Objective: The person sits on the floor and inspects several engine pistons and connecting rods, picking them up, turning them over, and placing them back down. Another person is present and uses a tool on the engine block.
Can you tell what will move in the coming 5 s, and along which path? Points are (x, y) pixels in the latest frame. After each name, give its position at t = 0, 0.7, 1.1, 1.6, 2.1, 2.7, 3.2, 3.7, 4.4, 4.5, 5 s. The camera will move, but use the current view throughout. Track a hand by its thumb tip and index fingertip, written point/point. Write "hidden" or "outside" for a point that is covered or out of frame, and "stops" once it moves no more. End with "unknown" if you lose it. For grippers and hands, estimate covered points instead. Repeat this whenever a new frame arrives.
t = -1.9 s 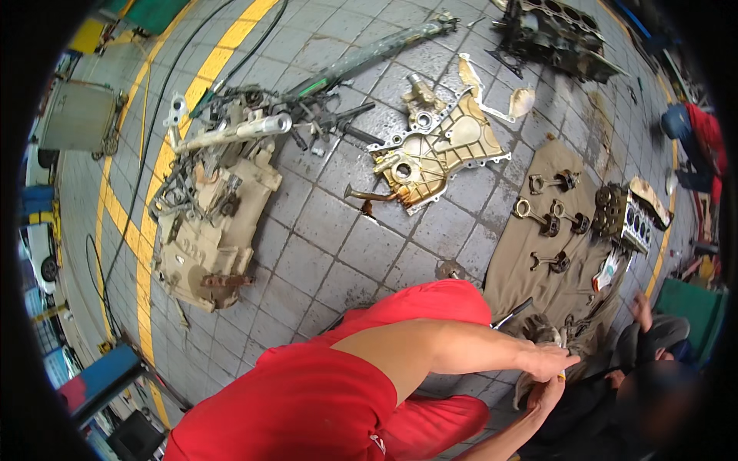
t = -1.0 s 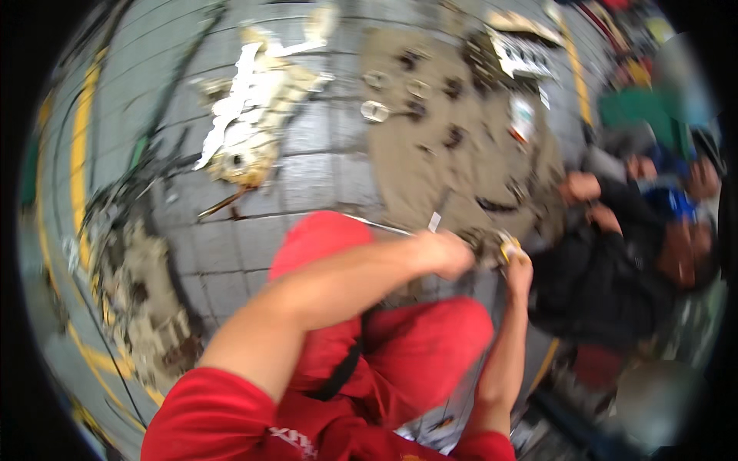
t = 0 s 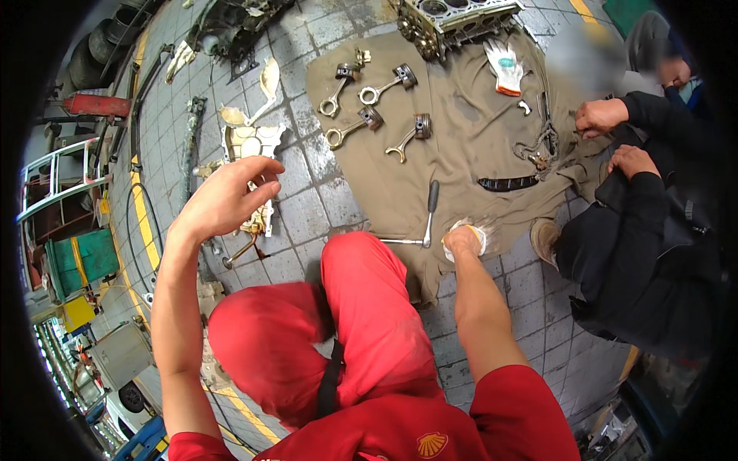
dirty white work glove with yellow cuff: (466, 234) (472, 239) (473, 240) (474, 242) (480, 246) (478, 240) (479, 239) (481, 240) (485, 241) (485, 242) (523, 216)
left hand: (275, 187)/(277, 173) (343, 194)/(341, 190) (373, 187)/(368, 185) (370, 186)/(364, 187) (368, 190)/(367, 188) (368, 194)/(366, 190) (369, 196)/(366, 193) stops
right hand: (451, 238)/(457, 238) (449, 242)/(454, 243) (451, 244)/(460, 245) (452, 243)/(458, 246) (456, 247)/(462, 248) (455, 240)/(463, 243) (457, 241)/(465, 244) (462, 243)/(470, 245) (465, 246)/(472, 250) (466, 247)/(472, 251) (509, 216)/(520, 216)

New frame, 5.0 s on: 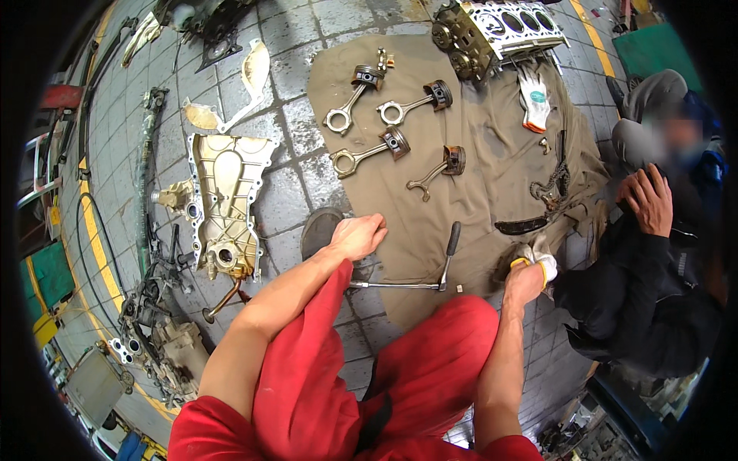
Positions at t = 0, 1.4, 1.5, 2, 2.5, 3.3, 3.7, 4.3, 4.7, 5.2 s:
dirty white work glove with yellow cuff: (533, 258) (493, 255) stops
piston with open-ended connecting rod: (441, 169) (441, 169) (441, 169) (440, 165) (479, 228) (487, 275) (489, 279) (478, 255) (480, 245) (483, 241)
left hand: (384, 232)/(379, 227) (405, 205)/(396, 195) (415, 195)/(406, 186) (433, 180)/(420, 174) (466, 242)/(464, 256) (464, 291)/(478, 279) (466, 294)/(479, 284) (470, 288)/(478, 292) (465, 271)/(484, 290) (455, 254)/(467, 300)
right hand: (520, 257)/(529, 257) (481, 260)/(485, 262) (481, 260)/(484, 262) unknown

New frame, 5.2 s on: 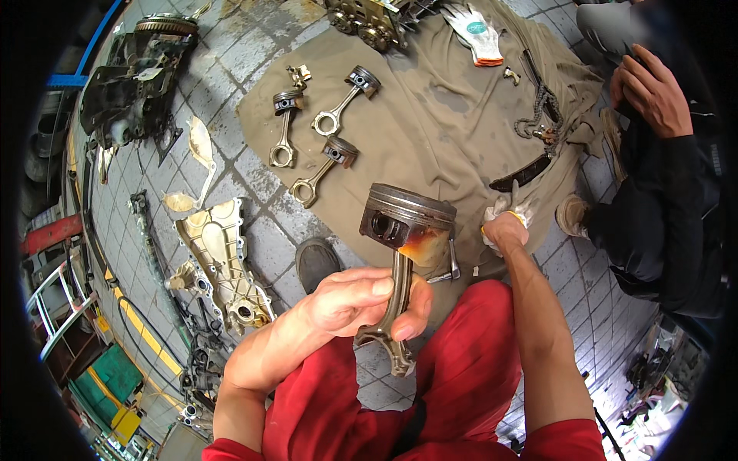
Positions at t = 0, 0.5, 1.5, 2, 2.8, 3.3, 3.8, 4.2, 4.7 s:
piston with open-ended connecting rod: (404, 250) (397, 276) (397, 307) (390, 308) (412, 283) (389, 204) (399, 191) stops
left hand: (376, 275)/(423, 316) (365, 300)/(370, 348) (358, 324)/(400, 345) (354, 318)/(342, 357) (385, 294)/(395, 322) (392, 223)/(383, 227) (388, 206)/(380, 196) (322, 154)/(312, 153) (309, 87)/(304, 84)

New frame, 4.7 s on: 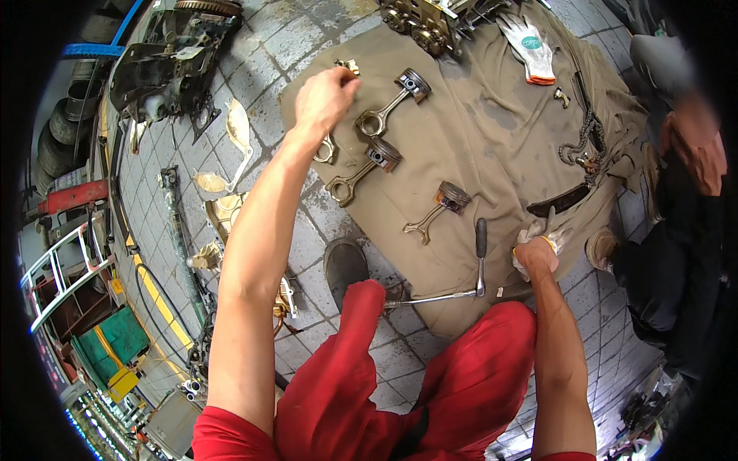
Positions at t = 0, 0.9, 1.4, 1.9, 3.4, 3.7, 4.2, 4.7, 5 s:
piston with closed-ring connecting rod: (397, 100) (386, 71) (404, 143) (430, 192) (412, 185) (410, 185) (409, 186) (407, 190) (405, 194)
left hand: (357, 84)/(352, 80) (385, 89)/(375, 81) (410, 184)/(398, 159) (431, 230)/(425, 203) (417, 220)/(432, 208) (415, 220)/(432, 206) (412, 218)/(430, 213) (400, 210)/(431, 209) (390, 205)/(429, 214)

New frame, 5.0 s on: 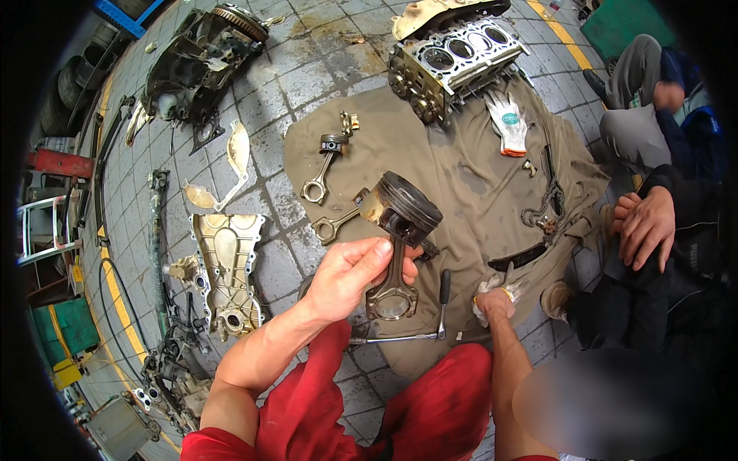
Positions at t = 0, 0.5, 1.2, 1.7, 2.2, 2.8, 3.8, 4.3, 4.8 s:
piston with closed-ring connecting rod: (399, 235) (403, 237) (397, 243) (386, 246) (371, 254) (400, 254) (403, 218) (390, 222) (396, 231)
left hand: (387, 242)/(412, 255) (386, 240)/(409, 256) (380, 243)/(421, 262) (358, 245)/(401, 272) (344, 254)/(357, 304) (383, 274)/(414, 265) (413, 242)/(420, 233) (402, 244)/(390, 219) (374, 247)/(388, 215)

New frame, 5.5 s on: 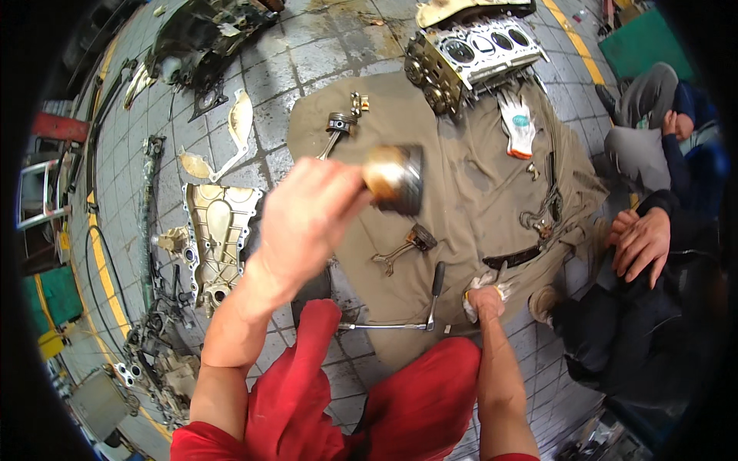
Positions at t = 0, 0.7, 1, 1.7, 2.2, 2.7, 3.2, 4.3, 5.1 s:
piston with closed-ring connecting rod: (371, 179) (382, 150) stops
piston with closed-ring connecting rod: (333, 137) (333, 137) (333, 137) (328, 135) (341, 148) (329, 183) (270, 191) (185, 195) (268, 151)
left hand: (358, 194)/(358, 174) (395, 163)/(389, 157) (364, 147)/(352, 146) (332, 144)/(321, 144) (350, 158)/(347, 146) (348, 171)/(373, 178) (311, 174)/(369, 185) (286, 175)/(353, 185) (257, 134)/(283, 148)

